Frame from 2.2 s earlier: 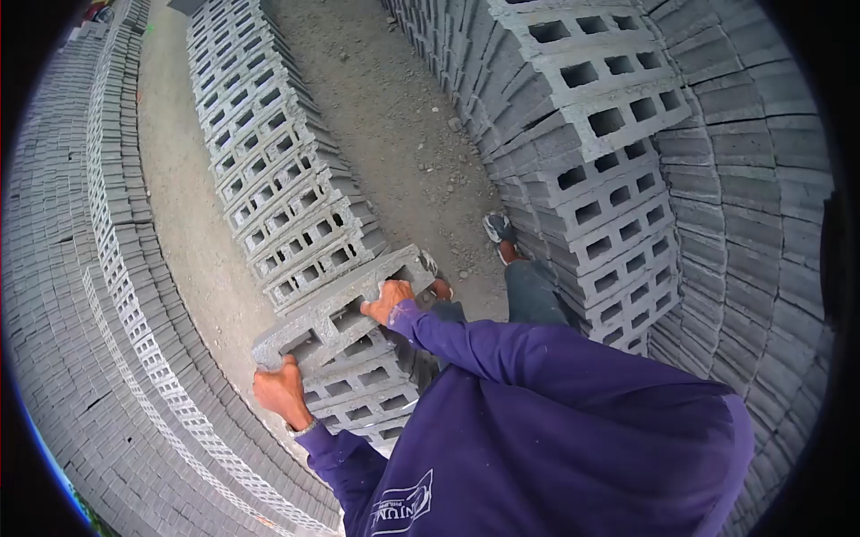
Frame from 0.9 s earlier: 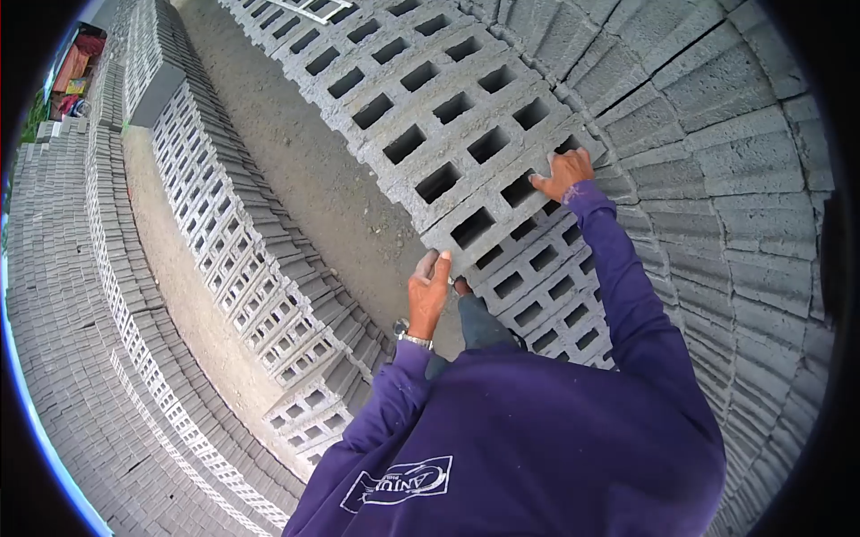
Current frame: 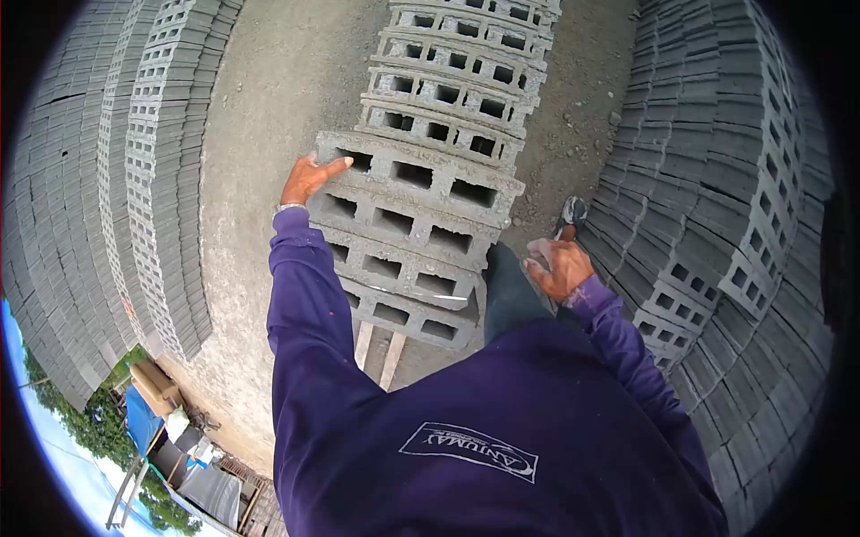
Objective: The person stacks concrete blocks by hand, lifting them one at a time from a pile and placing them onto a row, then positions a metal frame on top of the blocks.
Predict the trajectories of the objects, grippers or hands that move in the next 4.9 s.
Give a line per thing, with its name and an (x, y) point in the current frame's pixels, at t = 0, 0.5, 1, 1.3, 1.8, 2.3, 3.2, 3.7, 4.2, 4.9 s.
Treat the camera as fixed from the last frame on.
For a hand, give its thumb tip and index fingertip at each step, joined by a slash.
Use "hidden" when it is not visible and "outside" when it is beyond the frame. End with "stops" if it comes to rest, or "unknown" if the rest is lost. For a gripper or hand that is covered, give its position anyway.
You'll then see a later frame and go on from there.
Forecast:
hollow concrete block: (414, 176) (448, 185) (589, 246) (694, 318) (731, 321) stops
hollow concrete block: (394, 222) (394, 222) (394, 222) (394, 222) (394, 222) (394, 222) (412, 220) (480, 255) (671, 353) (709, 348)
left hand: (349, 164)/(315, 158) (359, 171)/(332, 174) (523, 253)/(496, 242) (663, 310)/(649, 302) (713, 312)/(701, 320) (652, 270)/(638, 250) (328, 204)/(316, 202) (397, 255)/(362, 258) (631, 341)/(607, 344) (694, 348)/(673, 338)
right hand: (531, 265)/(536, 252) (473, 213)/(503, 220) (598, 259)/(597, 265) (699, 329)/(698, 331) (733, 326)/(732, 331) (756, 333)/(753, 332) (447, 269)/(466, 262) (486, 255)/(494, 260) (675, 362)/(675, 366) (714, 348)/(715, 353)

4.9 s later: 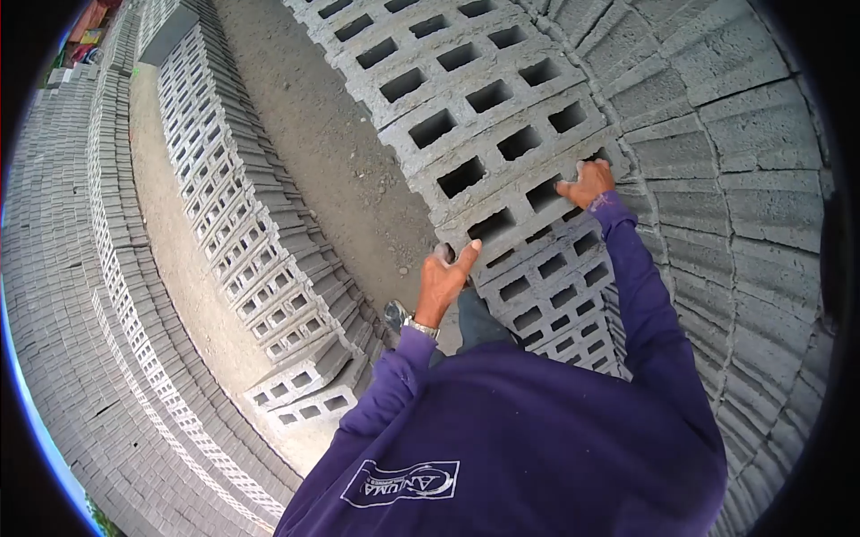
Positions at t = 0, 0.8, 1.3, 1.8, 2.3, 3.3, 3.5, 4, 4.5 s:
hollow concrete block: (289, 384) (302, 372) (292, 378) (304, 380) (464, 316) (564, 239) stops
thin white plastic strap: hidden (294, 394) (312, 387) (331, 379) (520, 325) (430, 318) (420, 338) (230, 462) hidden
left hand: (471, 242)/(454, 258) (256, 396)/(252, 397) (262, 397)/(259, 403) (261, 411)/(254, 419) (398, 366)/(381, 382) (468, 322)/(465, 314) (440, 335)/(434, 332) outside (280, 430)/(274, 427)
right hand: (558, 183)/(580, 180) (306, 409)/(308, 397) (288, 401)/(304, 389) (312, 378)/(330, 375) (485, 324)/(511, 317) (575, 232)/(602, 215) (554, 269)/(572, 248) (388, 398)/(387, 389) (318, 422)/(332, 408)

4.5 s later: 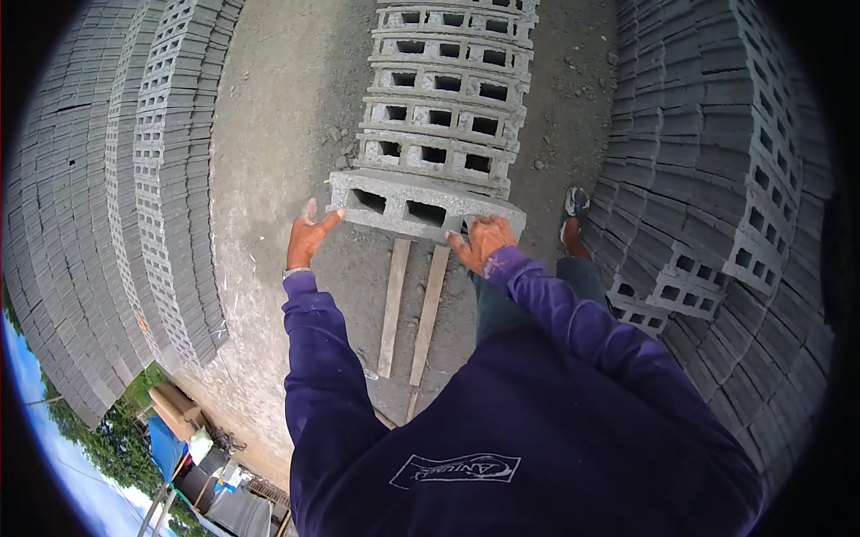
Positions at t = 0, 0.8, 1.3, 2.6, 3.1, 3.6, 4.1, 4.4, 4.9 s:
hollow concrete block: (425, 209) (533, 268) (711, 309) (736, 283) stops
left hand: (340, 211)/(314, 204) (465, 292)/(446, 287) (693, 316)/(676, 325) (435, 284)/(427, 296) (486, 296)/(482, 291) (505, 321)/(501, 318) (524, 341)/(515, 335) (538, 340)/(531, 338) (537, 346)/(529, 340)
right hand: (450, 237)/(474, 232) (562, 284)/(571, 285) (728, 332)/(729, 337) (564, 362)/(568, 366) (688, 336)/(689, 334) (726, 289)/(744, 279) (726, 293)/(742, 282) (725, 298)/(742, 286) unknown

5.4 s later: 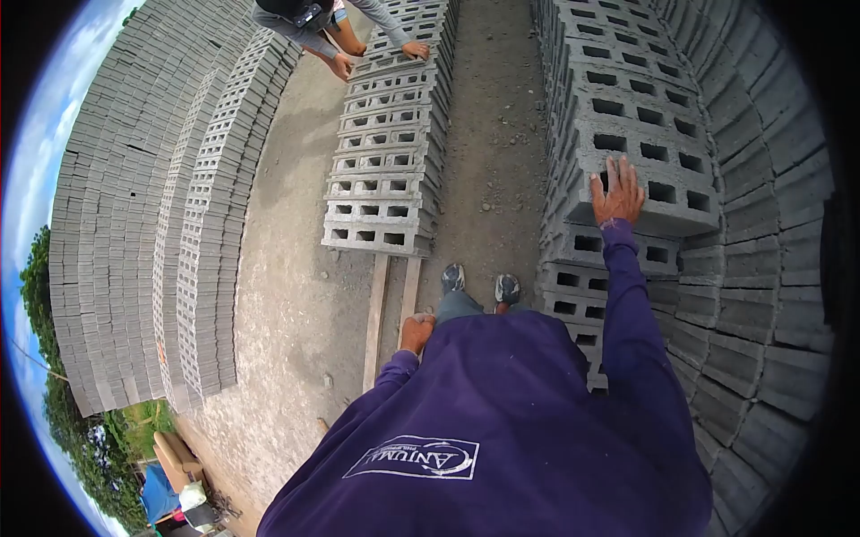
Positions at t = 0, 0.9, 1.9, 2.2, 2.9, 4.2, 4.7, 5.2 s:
ladder-shaped metal frame: outside outside outside outside outside (529, 7) (515, 52) (497, 190)
left hand: (431, 316)/(431, 318) (432, 295)/(430, 298) (428, 130)/(428, 137) (426, 117)/(425, 126) (441, 90)/(442, 98) (413, 155)/(418, 164) (384, 255)/(388, 264) (408, 245)/(396, 251)
right hand: (595, 179)/(611, 158) (597, 181)/(614, 163) (608, 166)/(611, 160) (615, 136)/(619, 138) outside (507, 10)/(508, 22) (475, 68)/(474, 87) (481, 207)/(476, 227)

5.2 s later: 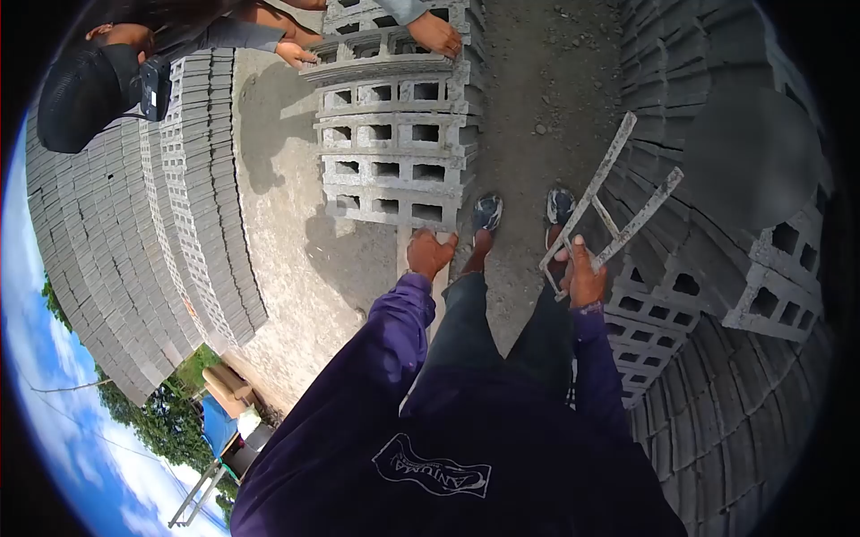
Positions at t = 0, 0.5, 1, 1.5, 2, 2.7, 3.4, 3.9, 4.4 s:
ladder-shaped metal frame: (607, 212) (567, 200) (555, 191) (554, 190) (542, 181) (575, 196) (570, 161) (575, 148) (561, 184)
left hand: (451, 235)/(433, 238) (464, 212)/(432, 212) (458, 223)/(446, 217) (458, 220)/(447, 214) (457, 219)/(444, 216) (459, 202)/(434, 199) (469, 175)/(452, 178) (461, 175)/(439, 172) (396, 139)/(384, 144)
right hand: (579, 237)/(564, 259) (537, 209)/(524, 219) (529, 189)/(514, 196) (525, 186)/(511, 192) (513, 182)/(500, 191) (546, 200)/(536, 207) (542, 157)/(527, 163) (535, 153)/(522, 160) (536, 207)/(531, 218)

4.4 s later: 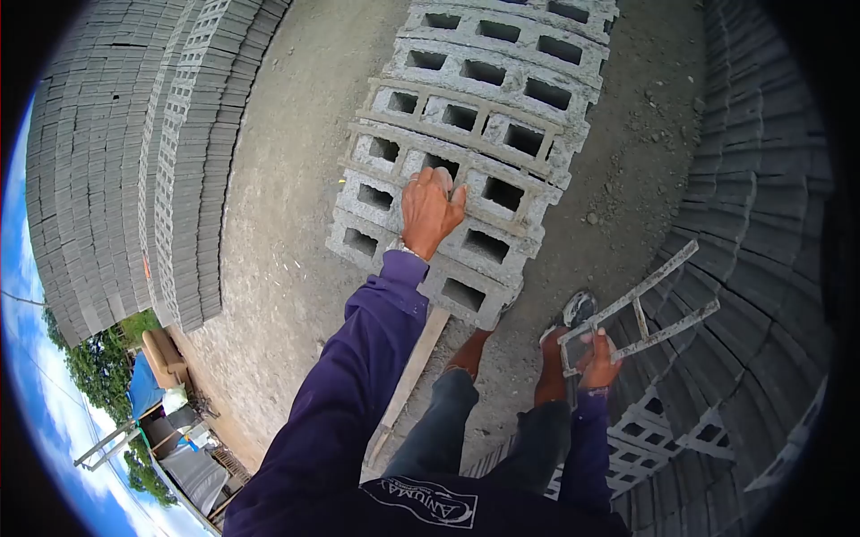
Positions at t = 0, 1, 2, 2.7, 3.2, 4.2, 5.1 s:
ladder-shaped metal frame: (638, 313) (638, 331) (650, 273) (323, 186) (300, 178) (659, 279) (644, 244)
cement-coated spacer frames: (454, 141) (458, 95) hidden outside stops
left hand: (464, 187)/(444, 187) (482, 86)/(457, 97) (509, 266)/(495, 253) (517, 267)/(497, 254) (513, 270)/(497, 256) (533, 270)/(505, 260) (519, 259)/(502, 254)
right hand: (603, 331)/(588, 340) (607, 345)/(594, 353) (605, 281)/(585, 291) (295, 169)/(328, 179) (278, 161)/(305, 180) (621, 286)/(600, 289) (619, 245)/(600, 255)

